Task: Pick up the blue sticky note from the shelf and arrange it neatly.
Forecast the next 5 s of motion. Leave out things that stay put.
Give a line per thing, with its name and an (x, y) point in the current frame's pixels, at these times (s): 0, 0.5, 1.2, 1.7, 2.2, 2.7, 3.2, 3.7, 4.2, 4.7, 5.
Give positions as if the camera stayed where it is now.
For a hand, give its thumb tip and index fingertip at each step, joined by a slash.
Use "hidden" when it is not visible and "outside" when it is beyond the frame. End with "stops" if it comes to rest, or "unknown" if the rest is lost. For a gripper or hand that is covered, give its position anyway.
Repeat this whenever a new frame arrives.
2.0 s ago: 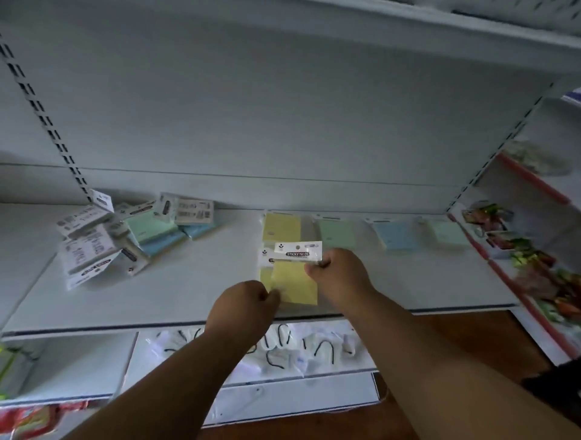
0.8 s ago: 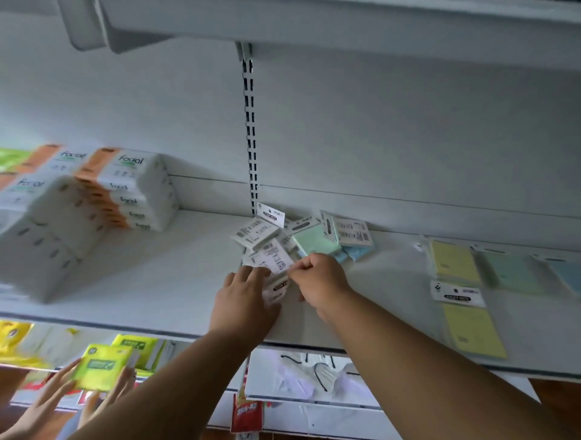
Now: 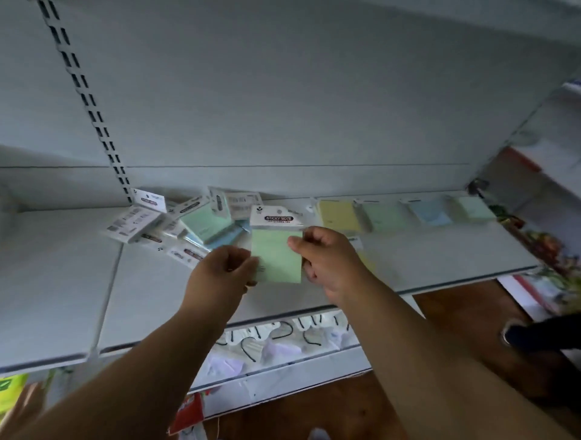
green sticky note pack: (276, 250) (413, 227) (478, 200) (476, 198) hidden hidden hidden (475, 202) stops
green sticky note pack: (133, 221) (133, 221) (133, 221) (133, 221) (133, 221) (133, 221) (138, 235) (307, 280) (418, 247) (383, 214) (385, 214)
left hand: (254, 257)/(251, 258) (405, 238)/(397, 231) (474, 207)/(466, 203) (475, 204)/(468, 203) (330, 246)/(330, 256) (174, 273)/(165, 267) (162, 255)/(106, 233) (293, 291)/(306, 294) (419, 259)/(413, 249) (388, 217)/(375, 213) (387, 223)/(376, 218)
right hand: (289, 242)/(296, 248) (421, 218)/(428, 227) (499, 196)/(498, 202) (487, 185)/(487, 185) (343, 220)/(347, 221) (188, 231)/(184, 227) (150, 210)/(147, 220) (318, 260)/(328, 276) (435, 239)/(438, 238) (400, 207)/(400, 194) (384, 200)/(385, 196)

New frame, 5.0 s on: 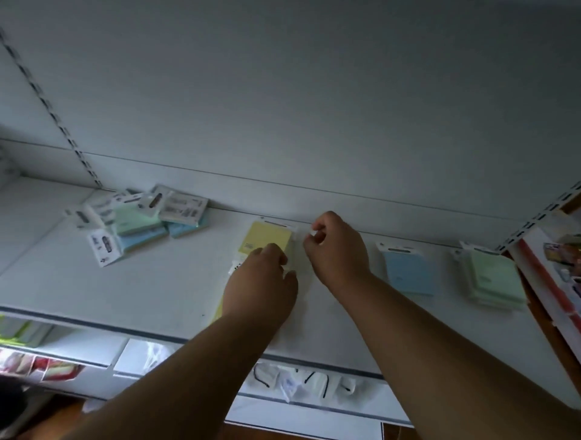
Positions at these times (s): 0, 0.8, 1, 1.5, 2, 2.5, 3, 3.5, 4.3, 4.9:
green sticky note pack: (179, 207) (169, 196) (157, 204) (242, 294) (344, 297) (331, 255) stops
green sticky note pack: (134, 218) (134, 218) (134, 218) (134, 218) (134, 218) (134, 218) (134, 218) (131, 216) (294, 286) (447, 296)
left hand: (291, 264)/(285, 254) (124, 241)/(130, 228) (121, 229)/(129, 220) (210, 310)/(209, 301) (323, 311)/(314, 298) (318, 259)/(310, 250) (177, 252)/(174, 237) (90, 231)/(89, 226) (255, 296)/(258, 288) (437, 303)/(428, 286)
right hand: (308, 234)/(313, 231) (164, 208)/(175, 205) (163, 203)/(163, 205) (253, 286)/(262, 292) (363, 289)/(369, 299) (353, 244)/(362, 241) (193, 229)/(202, 230) (132, 219)/(139, 221) (295, 272)/(308, 283) (486, 286)/(486, 298)

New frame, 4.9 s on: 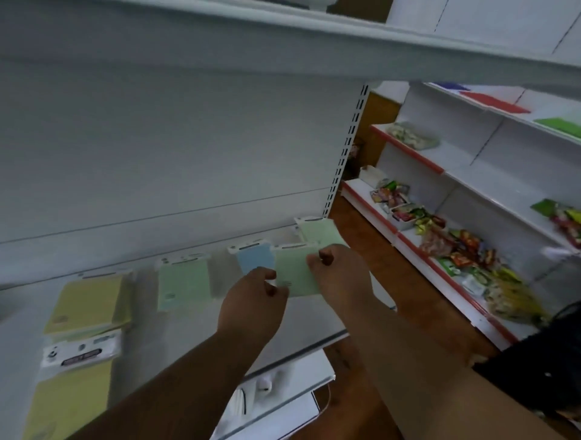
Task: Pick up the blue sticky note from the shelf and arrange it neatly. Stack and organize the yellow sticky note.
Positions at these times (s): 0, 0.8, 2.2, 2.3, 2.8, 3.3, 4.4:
green sticky note pack: (297, 269) (312, 239) (324, 234) stops
blue sticky note pack: hidden hidden outside outside (142, 337) (255, 251) (263, 264)
left hand: (283, 280)/(275, 269) (310, 248)/(298, 246) outside outside (95, 374)/(97, 372) (241, 272)/(236, 267) outside
right hand: (312, 250)/(318, 258) (317, 221)/(324, 221) outside outside (143, 321)/(159, 327) (267, 232)/(277, 240) outside

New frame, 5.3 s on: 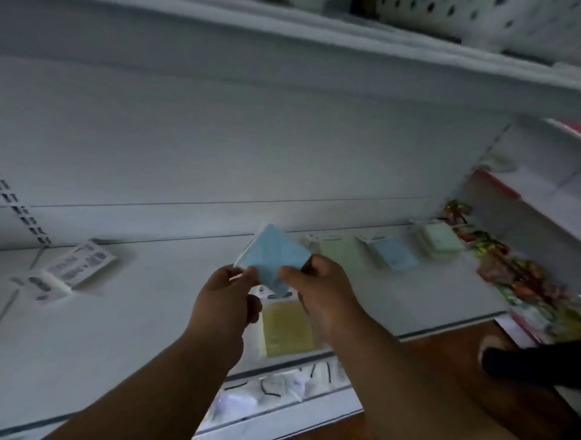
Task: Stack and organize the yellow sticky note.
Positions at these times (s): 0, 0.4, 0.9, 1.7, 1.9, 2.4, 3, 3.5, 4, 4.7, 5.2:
blue sticky note pack: (271, 258) (407, 302) (408, 313) (415, 307) (416, 305) (420, 301) stops
yellow sticky note pack: (75, 266) hidden hidden (69, 269) (74, 266) (144, 279) (293, 312) hidden hidden hidden hidden
thick stack of yellow sticky notes: (282, 259) (282, 259) (282, 259) (282, 259) (282, 259) (282, 259) (282, 259) (282, 259) (257, 239) (163, 278) (144, 268)
left hand: (252, 271)/(253, 274) (406, 293)/(392, 278) (412, 300)/(398, 292) (42, 326)/(29, 316) (40, 319)/(32, 306) (104, 302)/(112, 296) (288, 327)/(274, 324) (263, 285)/(246, 273) (242, 242)/(245, 243) (145, 299)/(137, 265) (123, 293)/(120, 254)
right hand: (278, 272)/(282, 269) (427, 288)/(433, 291) (415, 281)/(425, 281) (47, 296)/(74, 257) (76, 277)/(80, 260) (152, 261)/(168, 267) (305, 294)/(317, 282) (300, 258)/(306, 259) (259, 243)/(275, 247) (171, 293)/(178, 260) (155, 296)/(163, 254)

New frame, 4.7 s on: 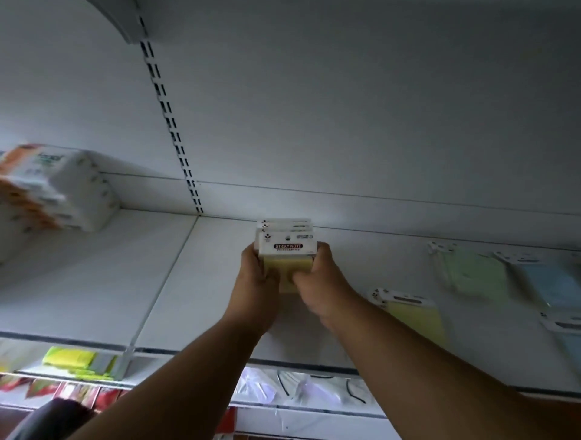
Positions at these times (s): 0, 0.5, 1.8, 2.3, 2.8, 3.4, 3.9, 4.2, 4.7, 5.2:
thick stack of yellow sticky notes: (287, 259) (272, 246) (296, 248) stops
left hand: (272, 274)/(268, 242) (256, 265)/(257, 230) (267, 239)/(269, 253) (279, 262)/(267, 260) (280, 261)/(268, 267) (275, 263)/(270, 266) (277, 265)/(267, 268) (282, 257)/(267, 262) (277, 260)/(268, 263) (279, 246)/(279, 253)
right hand: (294, 273)/(301, 244) (278, 273)/(288, 236) (322, 248)/(320, 263) (303, 269)/(318, 270) (310, 265)/(322, 267) (313, 270)/(324, 274) (314, 271)/(324, 270) (316, 266)/(323, 270) (320, 267)/(328, 275) (316, 248)/(316, 256)

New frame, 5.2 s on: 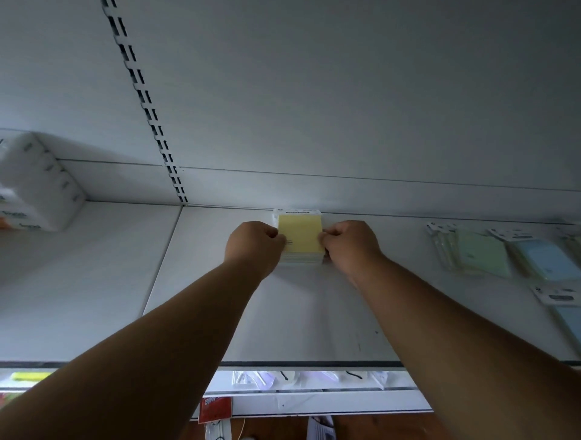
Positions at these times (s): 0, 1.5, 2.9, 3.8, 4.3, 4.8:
thin stack of yellow sticky notes: hidden (405, 306) (309, 304) (310, 319) stops
left hand: (280, 236)/(281, 245) (397, 325)/(399, 329) (291, 307)/(282, 316) (287, 340)/(273, 344) (284, 342)/(269, 344) (260, 322)/(263, 312)
right hand: (319, 236)/(319, 244) (419, 310)/(418, 308) (323, 296)/(332, 313) (325, 348)/(353, 358) (331, 349)/(351, 359) (365, 324)/(355, 326)

